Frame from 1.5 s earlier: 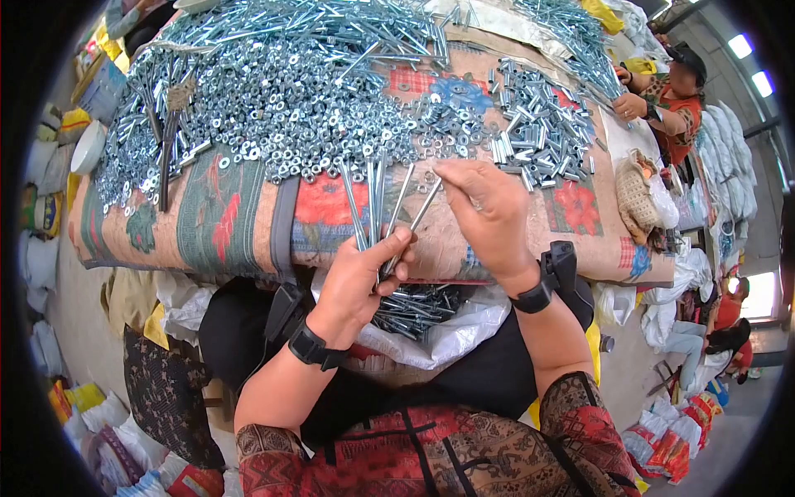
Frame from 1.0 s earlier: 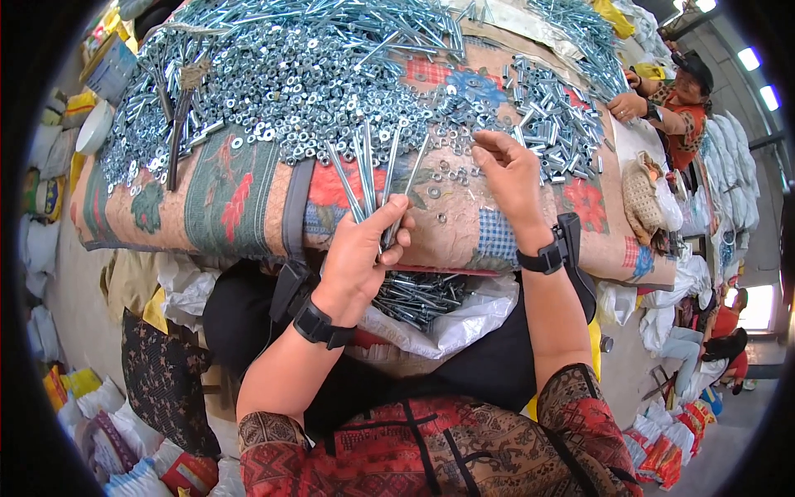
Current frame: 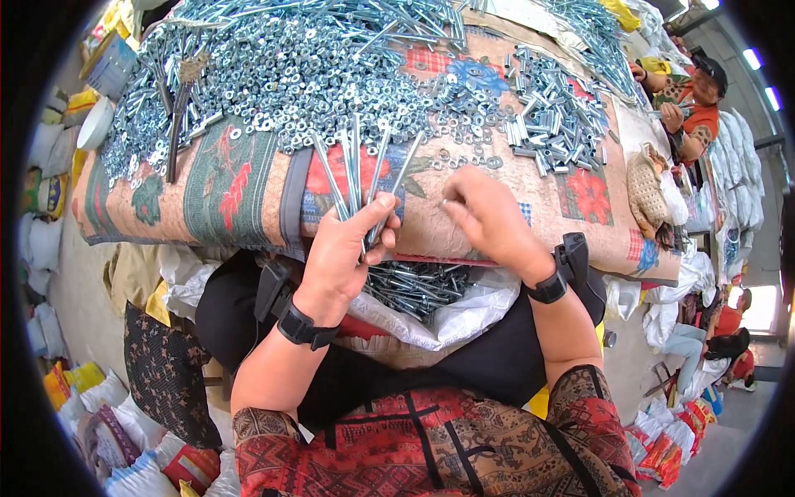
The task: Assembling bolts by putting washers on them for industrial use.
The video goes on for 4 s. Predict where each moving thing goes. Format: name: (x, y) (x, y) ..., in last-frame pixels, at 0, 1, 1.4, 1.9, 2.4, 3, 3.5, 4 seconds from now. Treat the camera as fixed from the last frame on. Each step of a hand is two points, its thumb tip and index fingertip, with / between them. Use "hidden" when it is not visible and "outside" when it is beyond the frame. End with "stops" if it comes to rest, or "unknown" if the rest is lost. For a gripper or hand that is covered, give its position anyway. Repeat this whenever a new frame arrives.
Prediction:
bunch of long steel bolts: (359, 190) (385, 201) (361, 182) (361, 186) (325, 179) (318, 167) (315, 166) (306, 183)
flat steel washer: (446, 203) (456, 161) hidden hidden hidden hidden hidden hidden
left hand: (385, 197)/(390, 201) (411, 213)/(414, 221) (393, 194)/(394, 196) (388, 199)/(390, 200) (344, 183)/(353, 181) (327, 162)/(336, 162) (327, 160)/(334, 160) (314, 174)/(322, 173)
right hand: (448, 206)/(452, 190) (467, 159)/(468, 156) (453, 147)/(456, 137) (506, 160)/(500, 153) (600, 314)/(598, 312) (514, 305)/(513, 300) (514, 304)/(514, 302) (530, 231)/(528, 227)

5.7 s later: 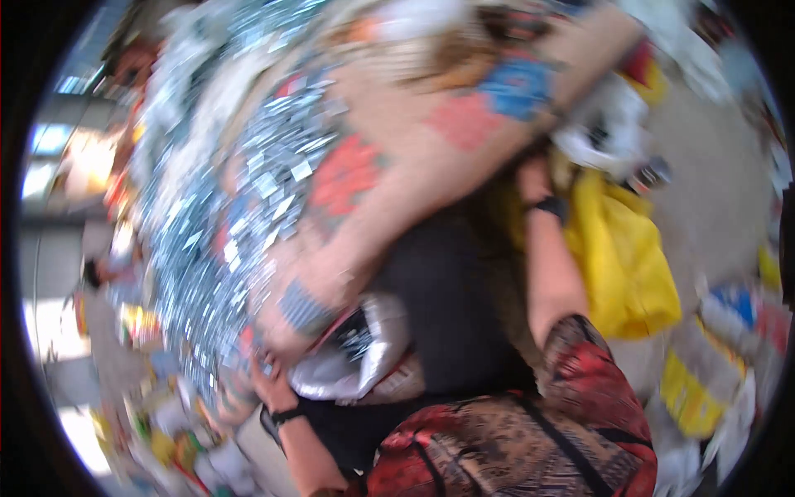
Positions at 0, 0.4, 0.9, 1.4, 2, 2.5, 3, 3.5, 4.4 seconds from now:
bunch of long steel bolts: (262, 358) (259, 344) (225, 347) (240, 343) (251, 331) (247, 334) (258, 330) (252, 333) hidden
small hex nut: hidden hidden hidden (257, 289) (243, 294) (259, 336) (255, 317) (265, 307) (264, 313)
left hand: (255, 349)/(259, 343) (262, 343)/(267, 337) (225, 340)/(230, 337) (244, 341)/(248, 337) (260, 334)/(266, 331) (251, 332)/(262, 325) (264, 336)/(279, 336) (260, 339)/(271, 336) unknown
right hand: (526, 160)/(520, 152) (554, 196)/(550, 188) (254, 295)/(242, 285) (268, 294)/(258, 291) (240, 293)/(241, 287) (252, 331)/(257, 323) (240, 305)/(253, 307) (253, 302)/(264, 295) (246, 303)/(257, 291)

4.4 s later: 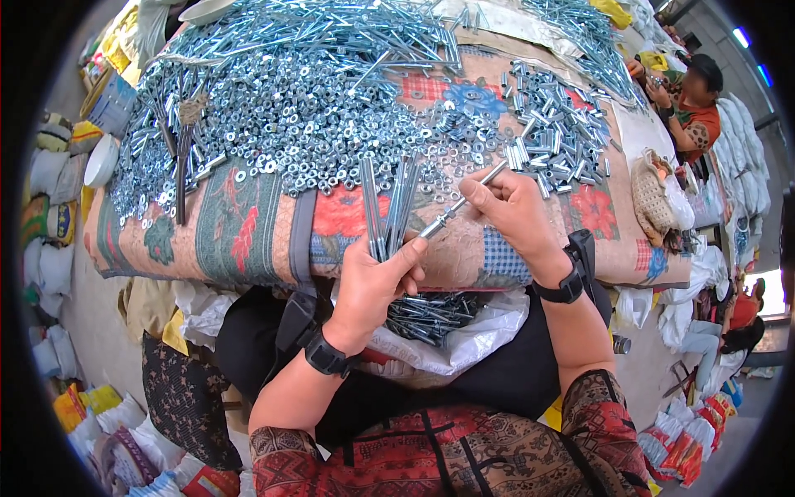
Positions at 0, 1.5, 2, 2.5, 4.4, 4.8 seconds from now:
bunch of long steel bolts: hidden (386, 222) (392, 223) (371, 214) (387, 215) (399, 219)
steel sleeve: hidden (522, 158) (435, 231) (392, 256) (407, 260) (425, 251)
small hex nut: hidden hidden hidden hidden (458, 191) (450, 219)
right hand: (461, 185)/(458, 182) (521, 170)/(523, 159) (449, 218)/(448, 204) (503, 191)/(506, 179) (463, 194)/(461, 183) (451, 206)/(445, 214)

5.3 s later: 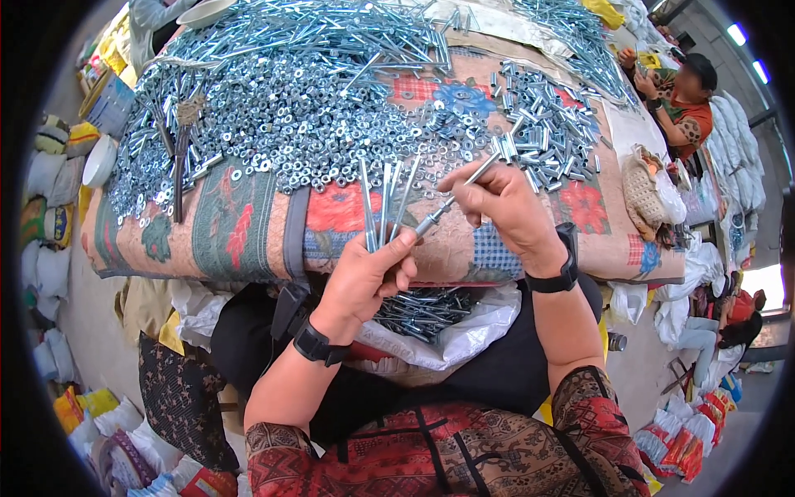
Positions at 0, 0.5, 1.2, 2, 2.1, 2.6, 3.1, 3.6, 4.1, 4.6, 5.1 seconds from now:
bunch of long steel bolts: (386, 214) (374, 215) (375, 221) (366, 212) (371, 212) (377, 214) (358, 209) (358, 210) (370, 214) (354, 208) (362, 210)
steel sleeve: hidden hidden hidden (509, 150) (477, 157) (399, 250) hidden hidden hidden hidden (391, 254)
flat steel washer: hidden hidden hidden (491, 183) (491, 183) (494, 181) (496, 179) (469, 175) (430, 177) (398, 217) hidden
small hex nut: (446, 206) (437, 208) (427, 215) hidden hidden hidden hidden hidden hidden hidden hidden
small hex nut: hidden hidden hidden hidden hidden hidden hidden hidden hidden (437, 163) (409, 233)
left hand: (413, 234)/(420, 244) (409, 237)/(405, 238) (412, 241)/(405, 242) (393, 227)/(403, 230) (401, 232)/(409, 236) (403, 222)/(413, 229) (386, 221)/(393, 229) (390, 225)/(395, 231) (402, 228)/(407, 235) (389, 223)/(390, 229) (388, 216)/(405, 223)
right hand: (461, 181)/(449, 192) (449, 182)/(448, 187) (429, 217)/(423, 207) (499, 148)/(503, 138) (484, 161)/(478, 154) (419, 228)/(414, 215) (493, 184)/(494, 173) (470, 180)/(473, 176) (443, 187)/(439, 166) (441, 171)/(437, 162) (419, 220)/(415, 218)

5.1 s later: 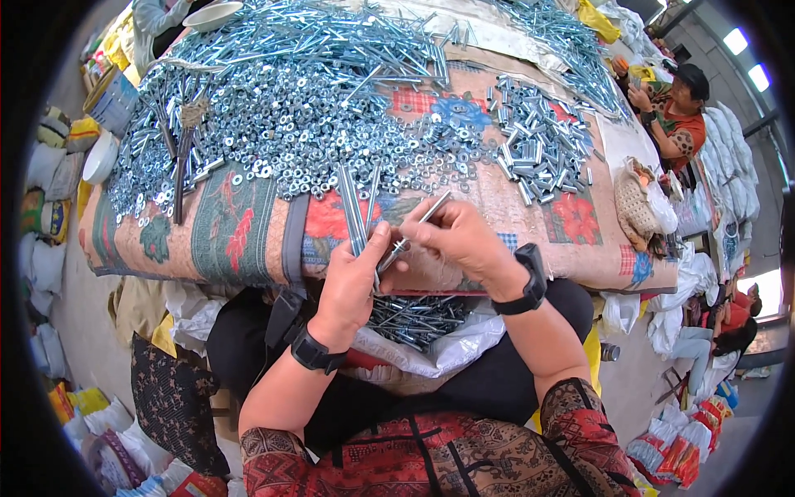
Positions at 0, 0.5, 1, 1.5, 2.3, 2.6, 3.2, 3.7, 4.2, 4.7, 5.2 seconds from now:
bunch of long steel bolts: (359, 217) (375, 222) (376, 222) (376, 223) (382, 230) (379, 226) (377, 228) (416, 233) (358, 236) (379, 223) (417, 241)
steel sleeve: (386, 261) (419, 236) (416, 237) (417, 235) (416, 241) (419, 236) (420, 242) hidden hidden hidden hidden
small hex nut: (405, 240) (440, 219) (435, 218) (432, 219) (428, 228) (432, 220) hidden hidden hidden hidden hidden
left hand: (384, 224)/(400, 231) (405, 243)/(406, 251) (408, 248)/(402, 248) (407, 248)/(402, 249) (412, 252)/(409, 252) (412, 251)/(409, 251) (406, 248)/(407, 251) (409, 253)/(417, 260) (369, 226)/(397, 235) (393, 237)/(409, 234) (426, 262)/(438, 263)
right hand: (415, 228)/(410, 226) (457, 188)/(444, 192) (448, 191)/(440, 190) (441, 201)/(443, 190) (425, 225)/(427, 223) (434, 219)/(430, 221) (429, 223)/(437, 225) (455, 195)/(446, 188) (408, 271)/(407, 252) (495, 170)/(497, 158) (472, 205)/(465, 191)

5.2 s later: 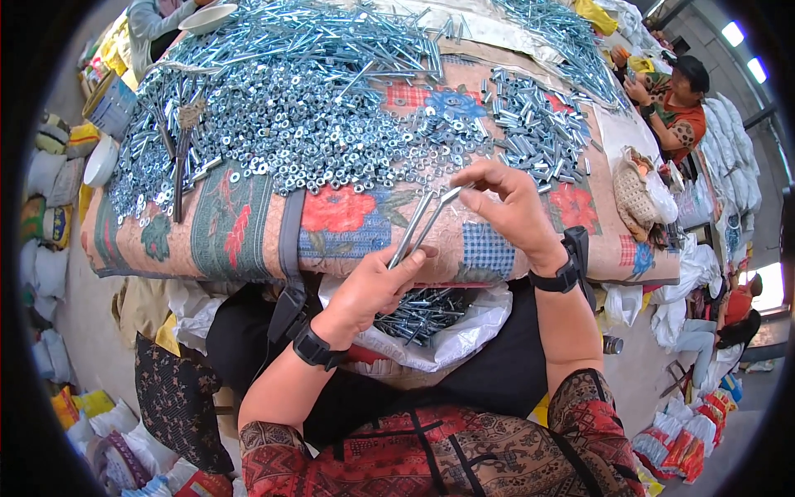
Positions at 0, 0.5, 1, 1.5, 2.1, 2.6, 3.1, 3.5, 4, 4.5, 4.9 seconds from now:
bunch of long steel bolts: (411, 234) (396, 228) (403, 233) (360, 213) (347, 213) (368, 216) (341, 211) (346, 212) (351, 214) (363, 215) (357, 212)
steel sleeve: (452, 194) (455, 185) (449, 190) (374, 260) (363, 257) hidden hidden hidden hidden hidden (383, 250)
flat steel washer: hidden hidden hidden hidden hidden (431, 177) (402, 198) (379, 215) (384, 222) (396, 231) (395, 235)
small hex nut: hidden hidden hidden hidden hidden hidden hidden hidden (429, 162) (421, 180) (405, 227)
left hand: (420, 254)/(433, 255) (406, 244)/(420, 248) (413, 251)/(426, 255) (383, 227)/(391, 236) (368, 222)/(376, 226) (393, 236)/(401, 241) (368, 219)/(377, 223) (371, 220)/(377, 225) (376, 225)/(380, 230) (388, 233)/(395, 241) (375, 221)/(393, 230)
right hand: (465, 196)/(457, 182) (460, 199)/(457, 160) (459, 190)/(454, 177) (457, 184)/(459, 180) (451, 172)/(455, 162) (442, 180)/(435, 169) (410, 171)/(408, 157) (426, 181)/(424, 174) (431, 168)/(430, 162) (429, 183)/(429, 169) (407, 213)/(401, 219)

